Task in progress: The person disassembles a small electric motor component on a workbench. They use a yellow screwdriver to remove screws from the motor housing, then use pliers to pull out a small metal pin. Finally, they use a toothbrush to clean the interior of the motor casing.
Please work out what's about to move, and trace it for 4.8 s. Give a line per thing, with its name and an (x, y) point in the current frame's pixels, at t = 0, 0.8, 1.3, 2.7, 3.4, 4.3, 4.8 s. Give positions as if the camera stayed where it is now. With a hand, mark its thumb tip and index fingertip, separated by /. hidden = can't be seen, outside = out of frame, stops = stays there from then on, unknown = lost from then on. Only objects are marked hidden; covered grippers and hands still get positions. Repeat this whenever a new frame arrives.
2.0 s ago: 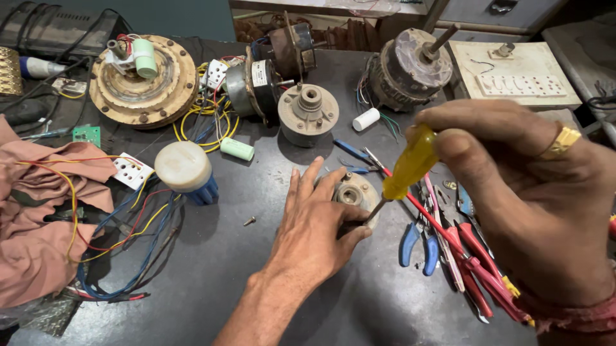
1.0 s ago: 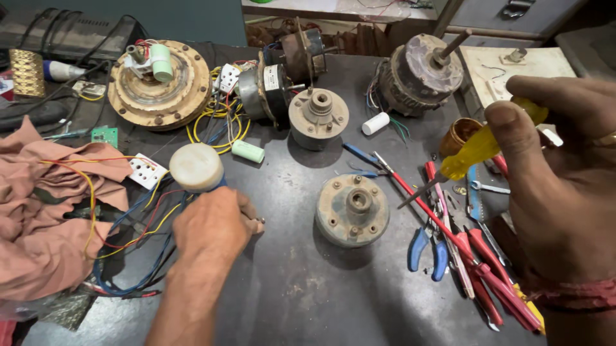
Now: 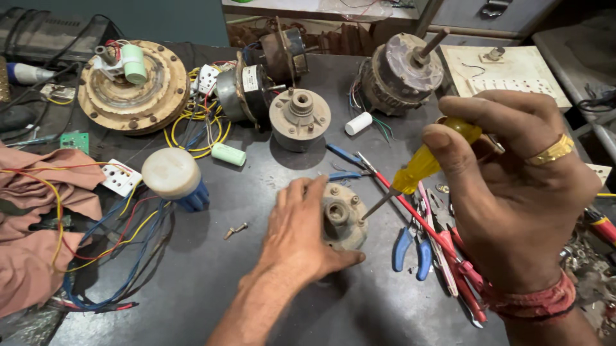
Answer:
yellow-handled screwdriver: (412, 175) (407, 183) (442, 175) (390, 183) (386, 187) (390, 189) (390, 191)
round grey metal motor housing: (341, 219) (336, 217) (334, 218) (327, 211) (323, 203) (327, 207) (331, 207)
left hand: (358, 261)/(321, 175) (360, 258)/(322, 174) (353, 256)/(327, 178) (336, 246)/(324, 166) (352, 244)/(349, 220) stops
right hand: (433, 134)/(453, 107) (460, 124)/(429, 143) (479, 130)/(449, 174) (406, 149)/(416, 120) (412, 159)/(412, 130) (415, 162)/(419, 134) (405, 165)/(403, 128)

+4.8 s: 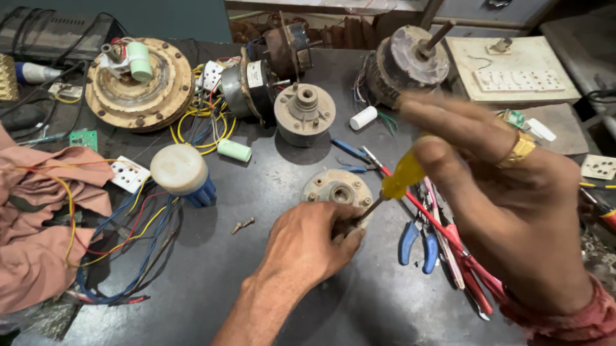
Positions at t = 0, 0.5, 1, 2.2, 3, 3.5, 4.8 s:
yellow-handled screwdriver: (399, 182) (395, 181) (394, 178) (389, 190) (390, 181) (400, 189) (391, 177)
right hand: (415, 156)/(413, 117) (428, 151)/(420, 126) (395, 162)/(398, 125) (405, 176)/(405, 135) (425, 168)/(421, 133) (420, 177)/(421, 136) (418, 156)/(415, 122)

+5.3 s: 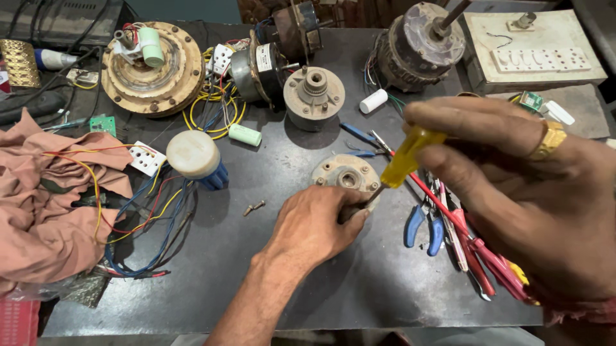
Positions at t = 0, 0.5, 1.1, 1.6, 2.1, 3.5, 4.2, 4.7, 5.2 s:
yellow-handled screwdriver: (400, 167) (400, 168) (401, 166) (420, 168) (403, 168) (500, 132) (480, 139) (433, 151) (393, 239)
round grey metal motor housing: (346, 182) (345, 183) (346, 183) (347, 183) (346, 183) (348, 188) (347, 190) (349, 194) (352, 202)
small metal screw: hidden hidden hidden hidden hidden hidden (262, 201) (246, 204) (246, 204)
left hand: (364, 219)/(363, 200) (365, 219)/(363, 203) (366, 216)/(365, 199) (367, 217)/(367, 203) (367, 216)/(366, 201) (374, 215)/(367, 207) (259, 193)/(257, 184) (380, 245)/(332, 151) (352, 249)/(344, 153)
right hand: (428, 154)/(421, 114) (435, 151)/(432, 114) (428, 154)/(421, 114) (447, 120)/(439, 65) (434, 148)/(425, 110) (456, 126)/(446, 103) (509, 99)/(522, 86) (460, 136)/(473, 133) (403, 274)/(407, 250)

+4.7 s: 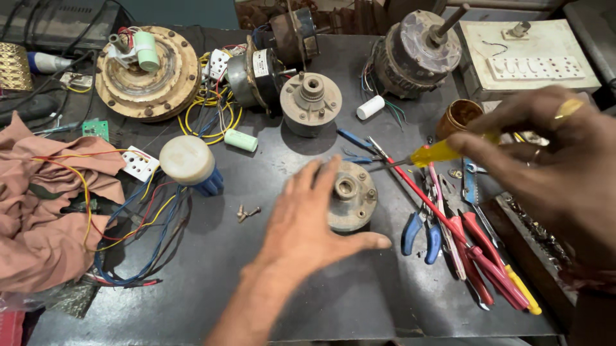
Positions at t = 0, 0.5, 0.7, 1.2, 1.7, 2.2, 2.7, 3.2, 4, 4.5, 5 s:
yellow-handled screwdriver: (433, 154) (392, 242) (385, 257) stops
long red screwdriver: (448, 223) (448, 223) (448, 223) (465, 218) (483, 178) (516, 100) (477, 110) (447, 80) (470, 101) (435, 117) (505, 223)
left hand: (379, 248)/(331, 153) (352, 252)/(343, 156) (359, 249)/(338, 157) (359, 245)/(331, 158) (359, 246)/(332, 161) (363, 246)/(333, 157) (361, 243)/(333, 155) (358, 235)/(336, 157) (363, 232)/(340, 158) (358, 237)/(344, 161) (354, 246)/(351, 160)
right hand: (460, 139)/(472, 136) (402, 278)/(407, 253) (398, 262)/(421, 247) (513, 269)/(501, 240) unknown

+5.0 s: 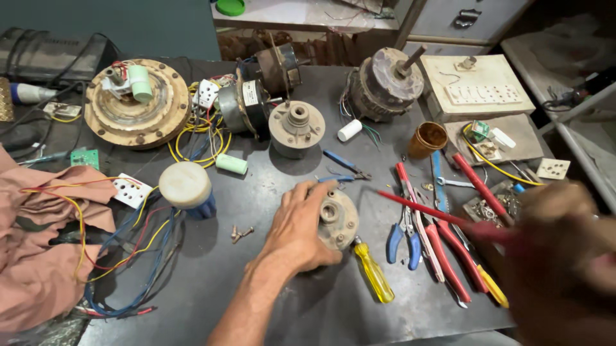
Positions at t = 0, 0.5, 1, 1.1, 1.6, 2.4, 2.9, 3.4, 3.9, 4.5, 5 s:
round grey metal motor housing: (335, 219) (331, 218) (327, 220) (327, 220) (324, 219) stops
long red screwdriver: (462, 223) (382, 235) stops
red-handled combination pliers: (448, 246) (448, 246) (441, 244) (439, 242) (494, 232) (345, 292) (346, 291) (348, 299) (336, 291) stops
left hand: (337, 257)/(329, 178) (332, 263)/(324, 172) (327, 263)/(334, 185) (327, 263)/(332, 181) (320, 261)/(319, 174) (313, 258)/(320, 180) stops
right hand: (531, 269)/(523, 251) (387, 321)/(394, 310) (442, 277)/(458, 239) (437, 277)/(456, 237) (483, 247)/(489, 249) (355, 328)/(323, 329) (358, 326)/(324, 331) (363, 334)/(331, 328) (357, 320)/(318, 324) (359, 325)/(314, 323) (359, 321)/(314, 321)

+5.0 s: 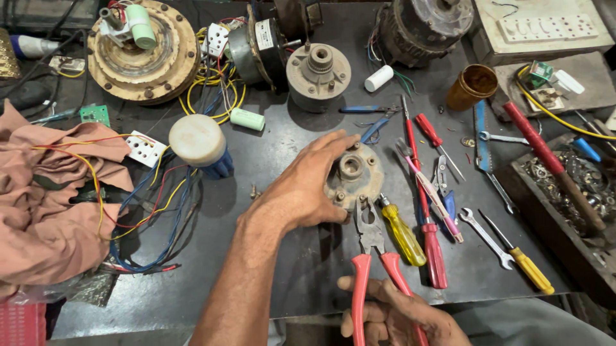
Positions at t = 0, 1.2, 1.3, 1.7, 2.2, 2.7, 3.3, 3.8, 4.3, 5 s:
red-handled combination pliers: (374, 254) (368, 254) (373, 253) (405, 248) (363, 251) (359, 250) (360, 252) (373, 252) (405, 244) (353, 253)
left hand: (342, 220)/(354, 135) (341, 220)/(352, 139) (343, 220)/(355, 140) (347, 221)/(360, 141) (345, 218)/(360, 137) (343, 217)/(363, 137) (341, 219)/(361, 140) stops
right hand: (392, 287)/(342, 282) (383, 280)/(346, 264) (386, 282)/(352, 266) (424, 266)/(390, 271) (367, 281)/(325, 297) (358, 274)/(311, 284) (363, 272)/(330, 270) (379, 277)/(352, 268) (420, 259)/(391, 269) (355, 274)/(318, 282)

